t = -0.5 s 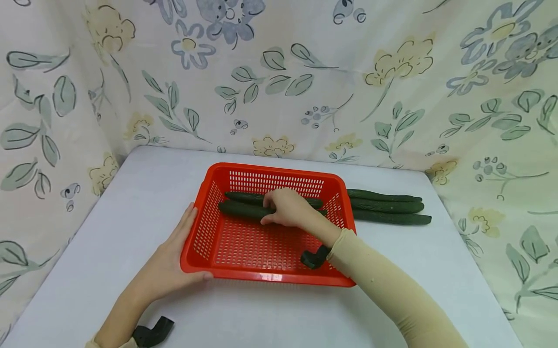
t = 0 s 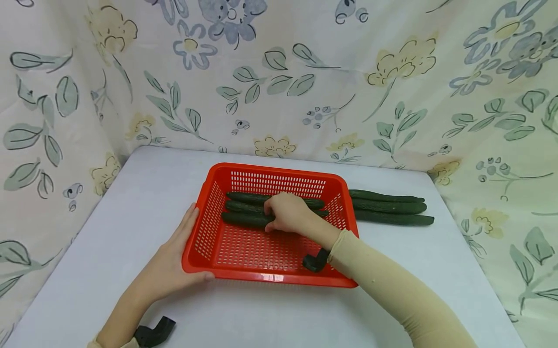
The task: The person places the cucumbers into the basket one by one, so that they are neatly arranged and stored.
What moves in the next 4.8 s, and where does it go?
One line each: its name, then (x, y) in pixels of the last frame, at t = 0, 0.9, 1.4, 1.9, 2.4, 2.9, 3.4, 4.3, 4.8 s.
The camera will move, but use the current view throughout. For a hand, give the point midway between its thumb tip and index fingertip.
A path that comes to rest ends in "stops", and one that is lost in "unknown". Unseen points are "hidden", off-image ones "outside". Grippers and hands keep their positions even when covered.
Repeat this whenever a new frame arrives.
right hand: (264, 224) (272, 212) (295, 191) (356, 180) (386, 199) (390, 212) (383, 222) stops

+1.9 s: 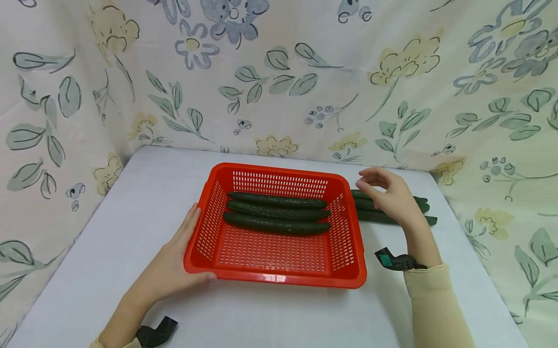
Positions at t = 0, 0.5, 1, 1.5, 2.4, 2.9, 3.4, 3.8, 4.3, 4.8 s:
dark green cucumber: (390, 218) (390, 218) (390, 218) (395, 221) (398, 224) (398, 225) (402, 219) (404, 214) (406, 208) (389, 194)
right hand: (358, 180) (388, 199) (392, 212) (386, 222) (386, 224) (387, 225) (391, 219) (395, 213) (398, 207) (381, 192)

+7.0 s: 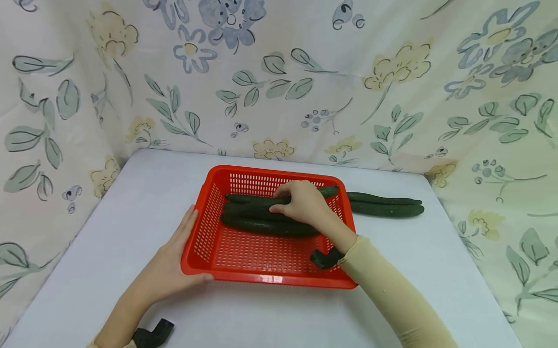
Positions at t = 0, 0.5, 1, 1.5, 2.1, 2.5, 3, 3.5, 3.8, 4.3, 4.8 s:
dark green cucumber: (279, 205) (274, 213) (273, 228) (273, 234) (273, 240) stops
right hand: (271, 206) (265, 215) (266, 232) (265, 237) (268, 241) (273, 211) (318, 186) (359, 194) (380, 196) (390, 202) (388, 210)

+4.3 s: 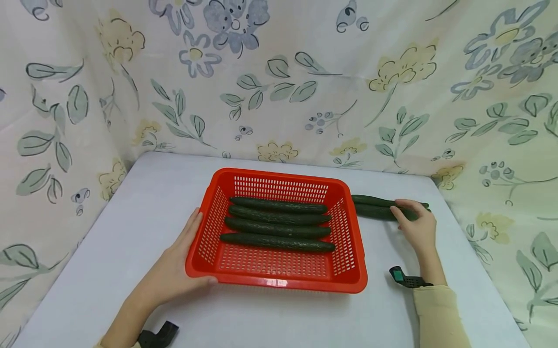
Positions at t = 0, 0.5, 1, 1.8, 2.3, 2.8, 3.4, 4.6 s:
dark green cucumber: (386, 214) (388, 212) (390, 213) (391, 215) (393, 218) (393, 219) (399, 209) (401, 202)
right hand: (396, 205) (393, 212) (391, 216) (392, 217) (390, 218) (390, 218) (401, 210) (403, 201)

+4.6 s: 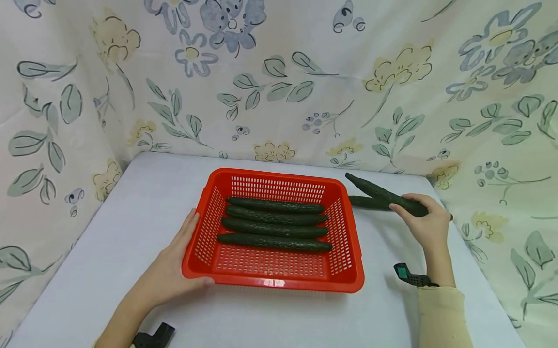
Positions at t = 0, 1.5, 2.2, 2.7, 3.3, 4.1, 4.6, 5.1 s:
dark green cucumber: (398, 201) (352, 187) (314, 177) (289, 181) (280, 204) (271, 223) (270, 234) (271, 251)
right hand: (399, 201) (354, 189) (314, 179) (290, 182) (274, 206) (266, 227) (266, 237) (269, 253)

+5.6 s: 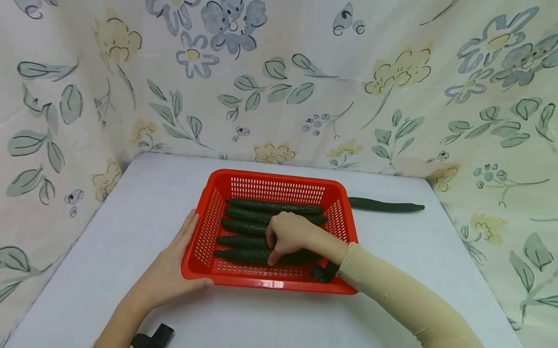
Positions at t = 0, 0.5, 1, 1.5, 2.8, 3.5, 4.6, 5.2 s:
slender dark green cucumber: (384, 206) (384, 206) (384, 206) (384, 206) (384, 206) (385, 208) (387, 207) (398, 194)
right hand: (269, 260) (269, 259) (274, 227) (324, 200) (383, 194) (375, 206) (375, 205) (388, 190)

